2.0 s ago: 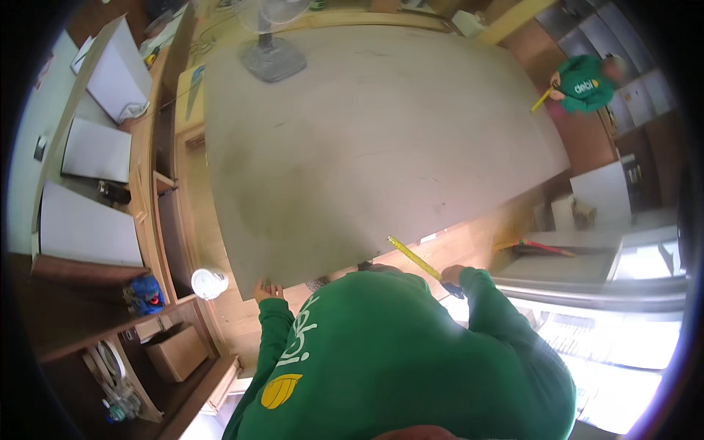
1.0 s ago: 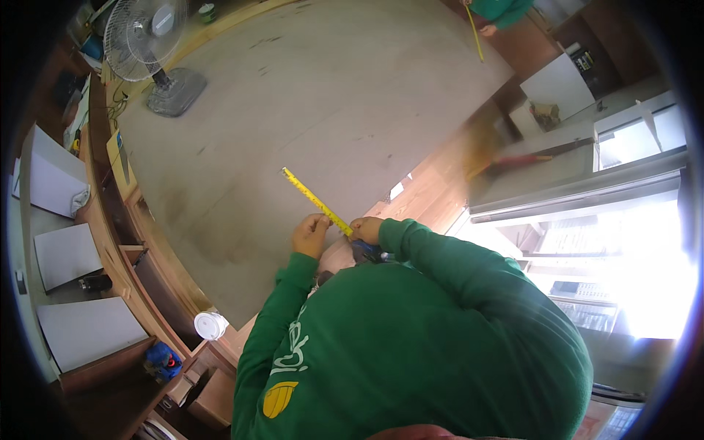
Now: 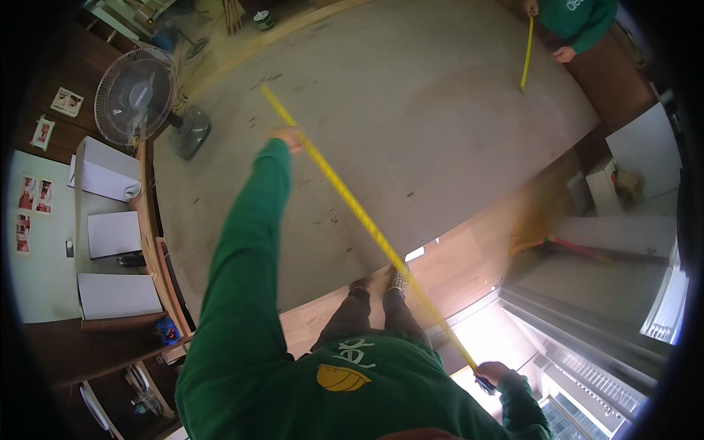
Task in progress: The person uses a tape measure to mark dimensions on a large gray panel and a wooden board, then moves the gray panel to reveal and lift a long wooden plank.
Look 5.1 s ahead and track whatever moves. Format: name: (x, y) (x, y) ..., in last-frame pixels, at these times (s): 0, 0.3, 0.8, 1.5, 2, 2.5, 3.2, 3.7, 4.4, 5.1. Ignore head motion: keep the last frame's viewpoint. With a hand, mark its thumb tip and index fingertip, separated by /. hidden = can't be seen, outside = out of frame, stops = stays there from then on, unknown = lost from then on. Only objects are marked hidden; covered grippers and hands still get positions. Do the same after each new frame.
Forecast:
blue tape measure with yellow blade: (484, 382) (461, 291) (466, 243) (472, 231) (473, 230) (469, 245) (486, 289) (488, 280) (486, 277) (479, 301)
left hand: (285, 143)/(284, 136) (393, 129)/(388, 110) (382, 101)/(376, 90) (381, 89)/(373, 78) (376, 88)/(366, 79) (370, 96)/(361, 86) unknown
right hand: (476, 367)/(476, 371) (454, 276)/(454, 280) (457, 225)/(457, 229) (462, 218)/(460, 224) (463, 219)/(462, 226) (463, 230)/(463, 240) (486, 287)/(486, 291) (484, 290)/(483, 291) (483, 288)/(482, 291) (471, 315)/(471, 317)

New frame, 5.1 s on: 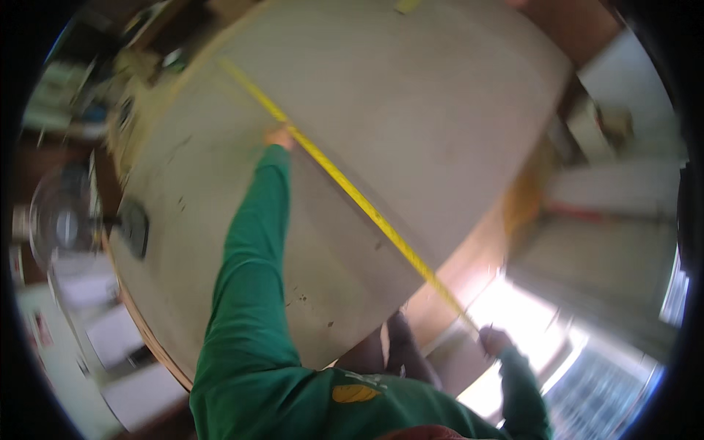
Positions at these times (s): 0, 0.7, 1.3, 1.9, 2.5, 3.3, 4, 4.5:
blue tape measure with yellow blade: (486, 342) (390, 355) (293, 416) (260, 433) outside (202, 438) (193, 408) (193, 378)
yellow-orange pencil: hidden hidden hidden hidden hidden hidden (256, 432) (261, 417)
left hand: (283, 118)/(279, 122) (367, 332)/(372, 331) (270, 408)/(278, 407) (246, 425)/(249, 423) (247, 428)/(253, 428) (209, 431)/(214, 433) (207, 408)/(205, 405) (207, 383)/(206, 378)
right hand: (482, 337)/(482, 337) (378, 340)/(375, 341) (268, 406)/(274, 401) (240, 425)/(247, 420) (222, 409)/(229, 412) (246, 406)/(246, 405) (252, 428)/(250, 425) (253, 409)/(258, 409)

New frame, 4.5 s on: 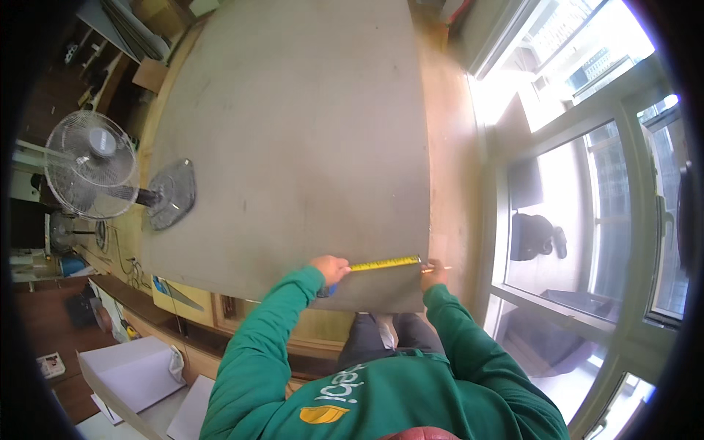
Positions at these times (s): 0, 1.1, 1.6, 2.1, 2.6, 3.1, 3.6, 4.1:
blue tape measure with yellow blade: (328, 289) (326, 281) (319, 280) (271, 281) stops
yellow-orange pencil: (437, 268) (438, 272) (433, 271) (433, 269) (436, 268) (380, 258) (376, 247) (366, 260)
left hand: (348, 269)/(342, 270) (352, 262)/(344, 263) (346, 264)/(332, 266) (295, 262)/(281, 269) stops
right hand: (422, 267)/(426, 263) (429, 265)/(428, 267) (423, 267)/(426, 270) (425, 266)/(428, 268) (434, 260)/(437, 262) (372, 257)/(371, 254) (359, 249)/(359, 246) (350, 262)/(352, 260)

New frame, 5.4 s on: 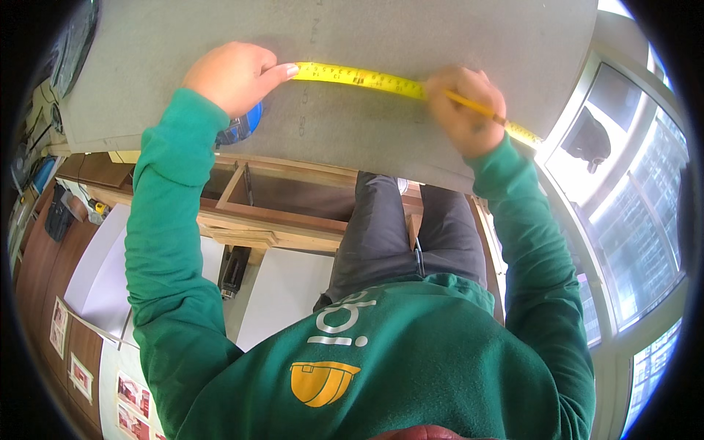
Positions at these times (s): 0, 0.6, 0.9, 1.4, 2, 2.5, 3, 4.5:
blue tape measure with yellow blade: (241, 124) (240, 125) (241, 126) (246, 136) (246, 138) (245, 137) (299, 207) (603, 284)
yellow-orange pencil: (474, 106) (476, 105) (490, 109) (472, 111) (464, 115) (557, 154) (610, 229) (602, 236)
left hand: (292, 68)/(256, 83) (292, 67)/(256, 83) (292, 68)/(254, 84) (288, 81)/(254, 97) (289, 82)/(255, 98) (291, 82)/(255, 100) (340, 159)/(312, 167) (128, 126)/(137, 117)
right hand: (434, 88)/(440, 90) (436, 89)/(441, 89) (447, 91)/(450, 85) (434, 94)/(442, 93) (435, 98)/(439, 96) (535, 110)/(526, 107) (614, 202)/(595, 192) (586, 250)/(590, 236)

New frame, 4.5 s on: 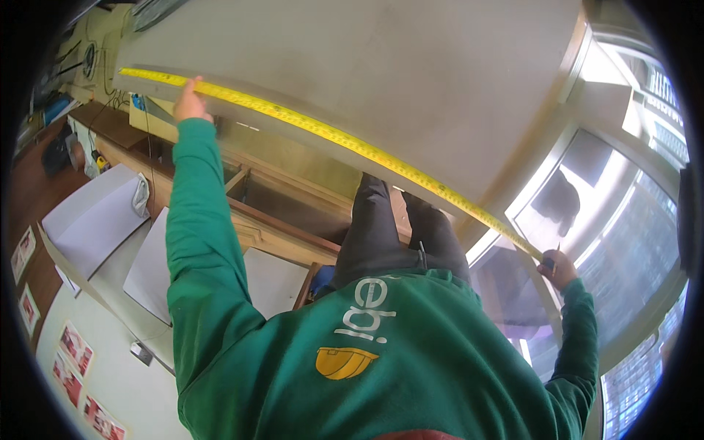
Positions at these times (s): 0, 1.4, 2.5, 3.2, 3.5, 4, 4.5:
blue tape measure with yellow blade: (548, 263) (524, 225) (536, 196) (532, 194) (531, 191) (529, 195) (535, 200)
yellow-orange pencil: (557, 256) hidden (552, 201) (550, 200) (550, 198) (549, 200) hidden
left hand: (187, 83)/(195, 80) (213, 38)/(194, 38) (200, 38)/(183, 36) (203, 39)/(184, 37) (204, 39)/(184, 37) (204, 39)/(185, 37) (204, 44)/(188, 41)
right hand: (541, 269)/(545, 257) (535, 218)/(536, 216) (542, 197)/(541, 195) (540, 197)/(541, 193) (540, 195)/(541, 191) (538, 197)/(540, 192) (540, 201)/(542, 201)

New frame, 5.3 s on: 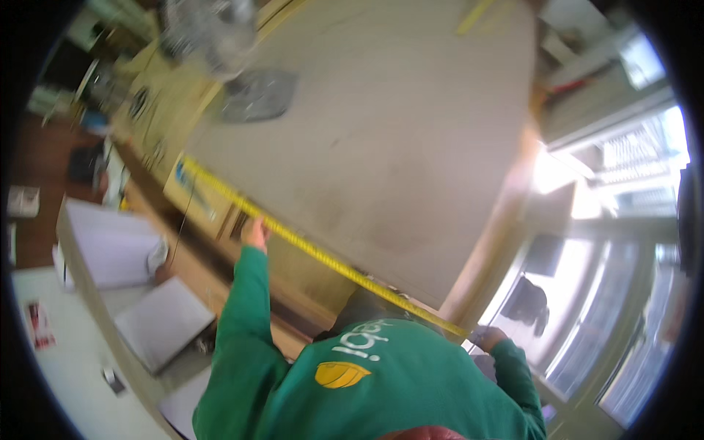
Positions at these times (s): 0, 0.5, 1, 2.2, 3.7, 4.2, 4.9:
blue tape measure with yellow blade: (479, 335) (434, 324) (441, 334) (505, 331) (511, 334) (504, 335) hidden
left hand: (263, 214)/(265, 217) (411, 278)/(413, 281) (421, 259)/(426, 265) (495, 309)/(491, 309) (500, 322)/(494, 325) (469, 351)/(465, 350) (432, 393)/(430, 384)
right hand: (470, 338)/(473, 337) (433, 330)/(432, 316) (438, 335)/(443, 320) (509, 331)/(503, 316) (522, 320)/(512, 322) (508, 327)/(503, 328) (497, 339)/(497, 341)

